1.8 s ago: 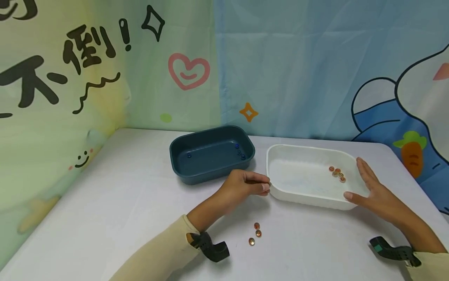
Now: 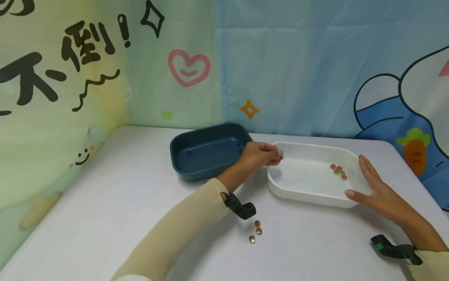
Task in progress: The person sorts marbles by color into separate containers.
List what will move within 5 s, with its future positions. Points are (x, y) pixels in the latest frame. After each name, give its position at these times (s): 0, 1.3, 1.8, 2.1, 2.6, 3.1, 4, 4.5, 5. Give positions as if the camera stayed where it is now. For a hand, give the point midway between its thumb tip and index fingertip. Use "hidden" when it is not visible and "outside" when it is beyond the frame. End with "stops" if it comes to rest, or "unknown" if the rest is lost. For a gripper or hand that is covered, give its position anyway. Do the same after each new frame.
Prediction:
orange glass marble: (257, 223) (257, 223) (257, 223) (257, 223) (257, 223) (256, 225) (252, 209) (253, 198) (267, 185)
left hand: (285, 152) (270, 173) (269, 192) (265, 203) (265, 214) (263, 213) (256, 209) (257, 196) (269, 183)

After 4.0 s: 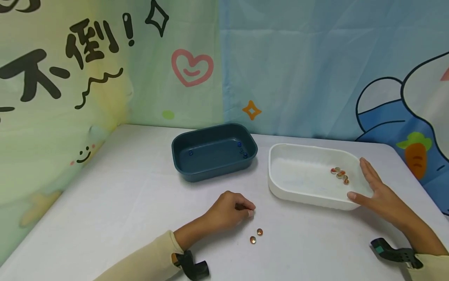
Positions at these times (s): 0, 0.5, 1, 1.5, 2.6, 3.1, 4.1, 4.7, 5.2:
orange glass marble: (253, 210) (255, 199) (269, 185) (277, 172) (285, 153) (299, 166) hidden hidden hidden
left hand: (258, 210) (258, 196) (271, 184) (279, 170) (288, 151) (285, 148) (278, 156) (274, 179) (269, 206)

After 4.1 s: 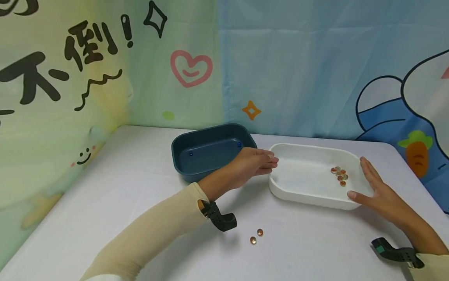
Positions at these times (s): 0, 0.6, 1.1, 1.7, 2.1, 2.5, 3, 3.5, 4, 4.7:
orange glass marble: (260, 232) (260, 232) (260, 232) (260, 232) (261, 234) (262, 231) (262, 220) (264, 199) (265, 186) (268, 160)
left hand: (278, 156) (273, 180) (269, 207) (265, 222) (267, 228) (266, 227) (265, 217) (267, 198) (268, 183) (273, 159)

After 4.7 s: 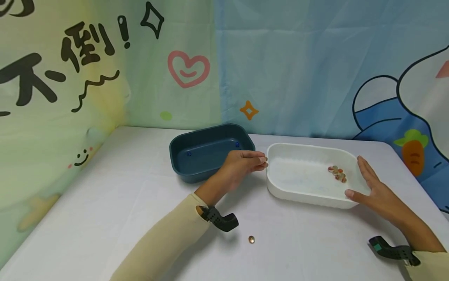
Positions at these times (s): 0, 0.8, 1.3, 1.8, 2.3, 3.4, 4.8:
orange glass marble: (266, 160) (272, 154) (279, 152) (278, 152) (301, 162) hidden hidden
left hand: (270, 158) (276, 153) (283, 150) (284, 147) (280, 149) (270, 213) (258, 233)

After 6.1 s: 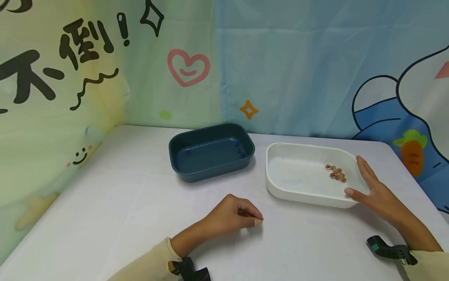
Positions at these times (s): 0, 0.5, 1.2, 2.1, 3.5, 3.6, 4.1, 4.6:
orange glass marble: (262, 220) (260, 188) (271, 166) (279, 156) (308, 165) (308, 165) hidden hidden
left hand: (265, 219) (264, 187) (272, 164) (282, 154) (272, 155) (266, 154) (227, 148) (221, 132)
right hand: (352, 172) (351, 172) (352, 172) (352, 172) (351, 172) (352, 172) (353, 170) (336, 134)

